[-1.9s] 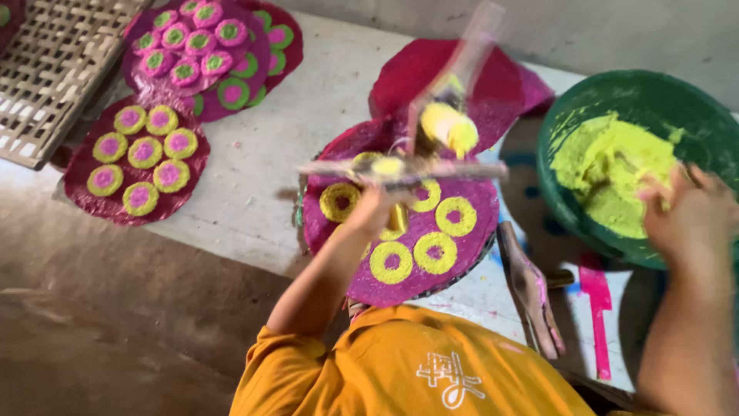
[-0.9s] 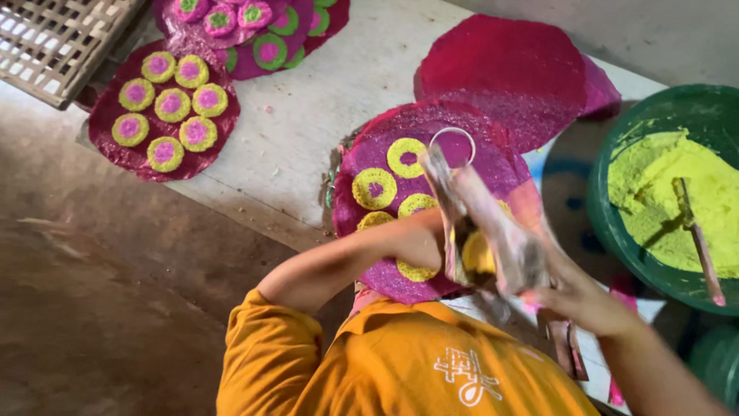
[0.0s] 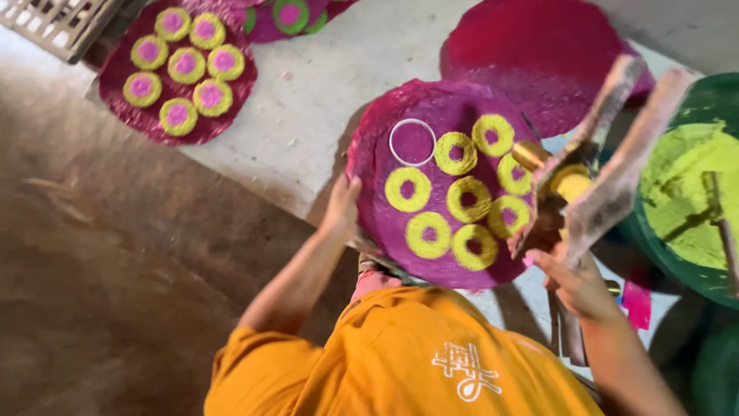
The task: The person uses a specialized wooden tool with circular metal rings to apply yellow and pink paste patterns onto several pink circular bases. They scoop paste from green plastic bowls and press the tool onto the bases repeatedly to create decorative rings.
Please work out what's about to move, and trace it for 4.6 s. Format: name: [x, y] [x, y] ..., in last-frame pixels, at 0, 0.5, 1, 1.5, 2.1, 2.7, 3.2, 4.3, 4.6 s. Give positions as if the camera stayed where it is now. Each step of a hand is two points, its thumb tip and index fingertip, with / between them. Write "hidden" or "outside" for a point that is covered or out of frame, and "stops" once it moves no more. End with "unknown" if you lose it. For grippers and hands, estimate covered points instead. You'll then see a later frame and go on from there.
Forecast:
wooden press with yellow paste: [574, 185] [427, 189] [401, 142] [404, 141] [392, 146] [570, 161] [640, 161] [597, 118] [597, 118]
wooden press with pink paste: [568, 324] [568, 324] [568, 324] [568, 324] [568, 324] [568, 324] [568, 324] [629, 295] [609, 256]
white ring mold: [412, 142] [395, 176] [395, 176] [395, 176] [395, 176] [401, 172] [349, 143] [337, 172] [333, 180]
left hand: [359, 177]/[362, 162] [320, 152]/[356, 120] [316, 92]/[338, 98] [335, 100]/[350, 108] [317, 97]/[339, 107] [404, 205]/[406, 139] [355, 177]/[326, 114] [359, 146]/[348, 110] [479, 242]/[509, 180]
right hand: [536, 253]/[535, 219] [504, 220]/[474, 227] [474, 145]/[481, 189] [469, 149]/[485, 190] [452, 161]/[478, 202] [634, 218]/[561, 213] [643, 218]/[591, 212] [607, 341]/[635, 340] [602, 311]/[593, 308]

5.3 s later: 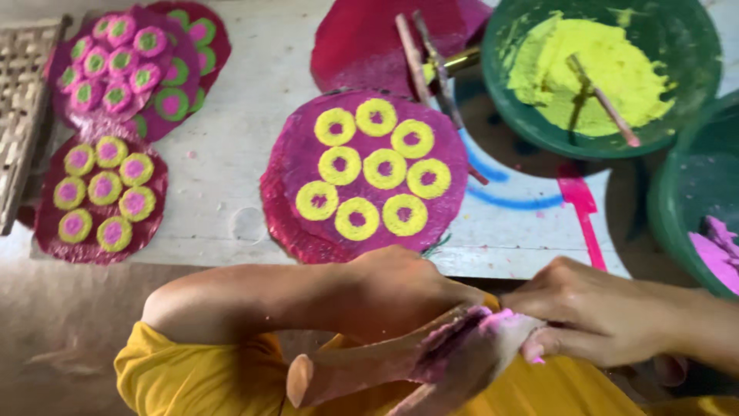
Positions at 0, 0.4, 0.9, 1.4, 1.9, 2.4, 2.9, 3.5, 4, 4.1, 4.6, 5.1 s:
wooden press with pink paste: [462, 352] [457, 221] [508, 218] [527, 178] [568, 192] [594, 195] [631, 167] [738, 188] [721, 113] [727, 117] [712, 129] [643, 182]
wooden spatula with pink paste: [723, 237] [723, 237] [723, 237] [723, 237] [737, 286] [733, 297] outside outside outside outside outside outside
left hand: [443, 335]/[484, 312] [392, 220]/[419, 226] [476, 251]/[487, 251] [505, 221]/[507, 219] [570, 227]/[570, 224] [608, 231]/[612, 224] [643, 200]/[633, 200] [721, 210]/[729, 164] [716, 135]/[683, 78] [725, 137]/[694, 68] [678, 155]/[693, 81] [640, 203]/[642, 170]
right hand: [529, 356]/[536, 333] [632, 276]/[644, 260] [673, 276]/[629, 278] outside outside outside/[731, 306] outside outside outside outside outside outside

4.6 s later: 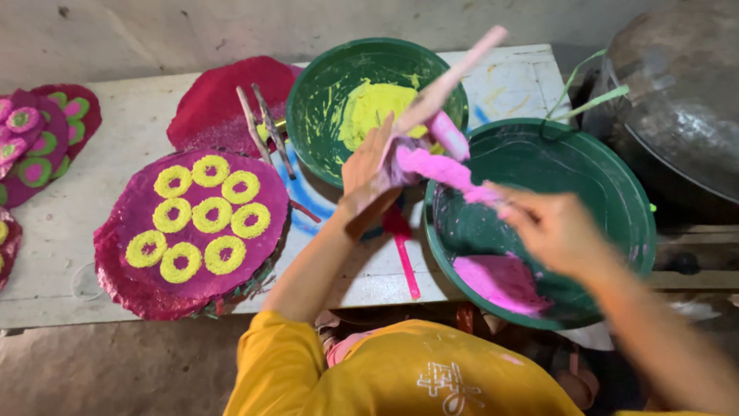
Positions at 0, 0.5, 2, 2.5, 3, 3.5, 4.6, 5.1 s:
wooden press with pink paste: [410, 144] [392, 193] [356, 140] [361, 207] [130, 256] [150, 197] [128, 200] [166, 211]
wooden spatula with pink paste: [497, 199] [532, 216] [452, 219] [513, 274] hidden hidden hidden hidden
left hand: [412, 168]/[391, 111] [401, 211]/[400, 184] [368, 170]/[349, 139] [353, 250]/[367, 233] [154, 281]/[157, 255] [72, 235]/[84, 211] [11, 192]/[32, 188] [65, 197]/[76, 195]
right hand: [500, 213]/[489, 188] [487, 228]/[480, 219] [476, 236]/[469, 212] [442, 220]/[462, 159] [136, 249]/[95, 233] [214, 190]/[241, 203] [170, 196]/[212, 214] [212, 209]/[243, 224]

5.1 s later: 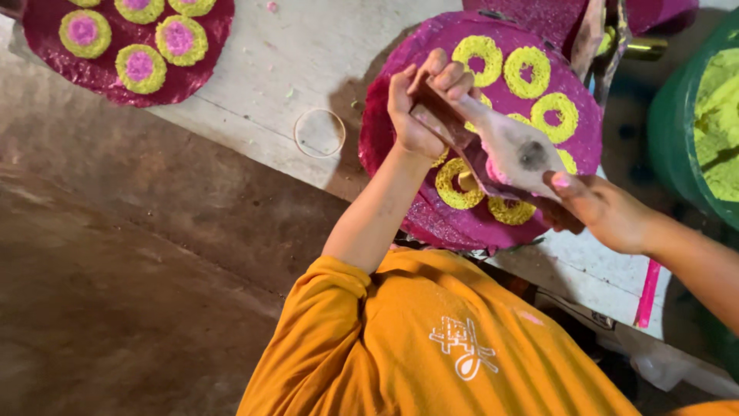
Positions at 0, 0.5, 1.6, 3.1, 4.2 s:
wooden press with pink paste: [512, 154] [508, 160] [596, 150] [513, 71] [517, 28]
left hand: [409, 62]/[429, 72] [415, 56]/[444, 71] [524, 24]/[544, 42] outside outside
right hand: [558, 179]/[538, 191] [549, 181]/[542, 215] [635, 177]/[593, 214] [546, 90]/[555, 125] [555, 46]/[544, 91]

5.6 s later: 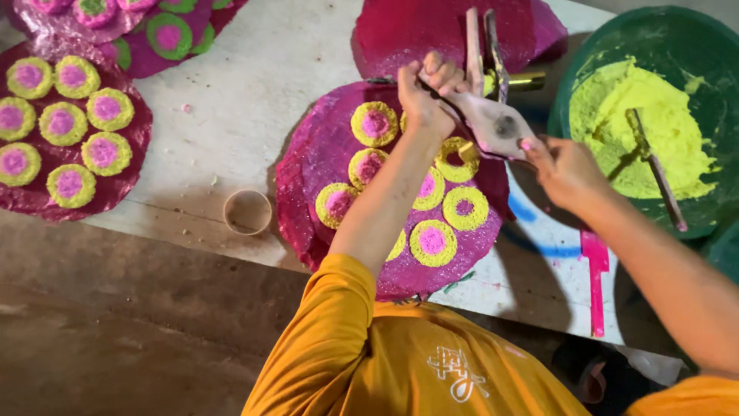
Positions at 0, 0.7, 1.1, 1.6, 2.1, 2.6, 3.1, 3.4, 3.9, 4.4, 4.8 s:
wooden press with pink paste: [494, 125] [491, 127] [544, 111] [525, 349] [648, 392] outside [657, 301] [705, 334] outside outside outside
left hand: [417, 57]/[428, 71] [411, 76]/[456, 91] [442, 171]/[458, 118] [517, 244]/[521, 199] [578, 248]/[576, 218] [705, 365]/[711, 379] [652, 324]/[662, 316] [711, 357]/[722, 331] outside outside [730, 315]/[726, 282]
right hand: [522, 143]/[533, 170] [525, 146]/[523, 167] [573, 142]/[551, 162] outside/[631, 369] outside outside outside [730, 390]/[728, 389] outside outside outside

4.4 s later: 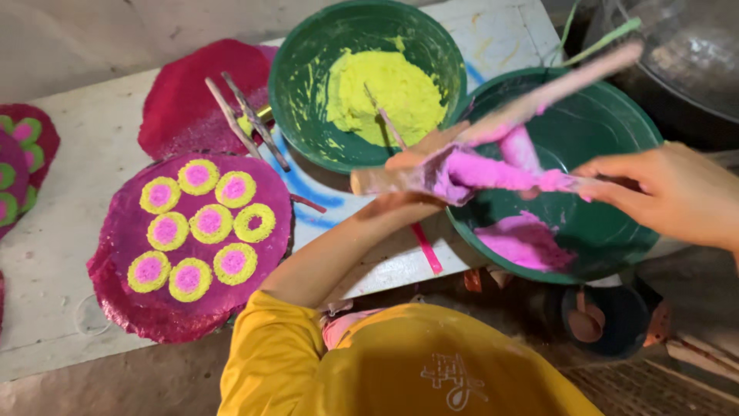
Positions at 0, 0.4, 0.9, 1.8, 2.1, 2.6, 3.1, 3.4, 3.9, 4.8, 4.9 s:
wooden press with pink paste: [462, 164] [437, 160] [462, 164] [433, 93] [376, 96] [339, 200] [161, 235] [201, 194] [246, 186] [289, 176] [298, 173]
wooden spatula with pink paste: [583, 185] [590, 202] [582, 182] [488, 177] [570, 195] [443, 247] hidden hidden hidden hidden hidden
left hand: [466, 185]/[462, 132] [442, 186]/[435, 162] [468, 179]/[464, 150] [440, 117]/[392, 64] [395, 125]/[384, 113] [335, 245]/[347, 222] [202, 261]/[213, 232] [198, 237]/[215, 187] [146, 160]/[164, 161] [250, 179]/[279, 181] [262, 200]/[266, 183]
right hand: [600, 197]/[591, 182] [540, 202]/[526, 194] [510, 190]/[503, 187] [493, 185]/[488, 159] [581, 210]/[582, 190] [342, 162]/[359, 106] [164, 261]/[113, 223] [209, 196]/[215, 218] [282, 188]/[320, 221] [307, 182]/[324, 217] [319, 184]/[333, 216]

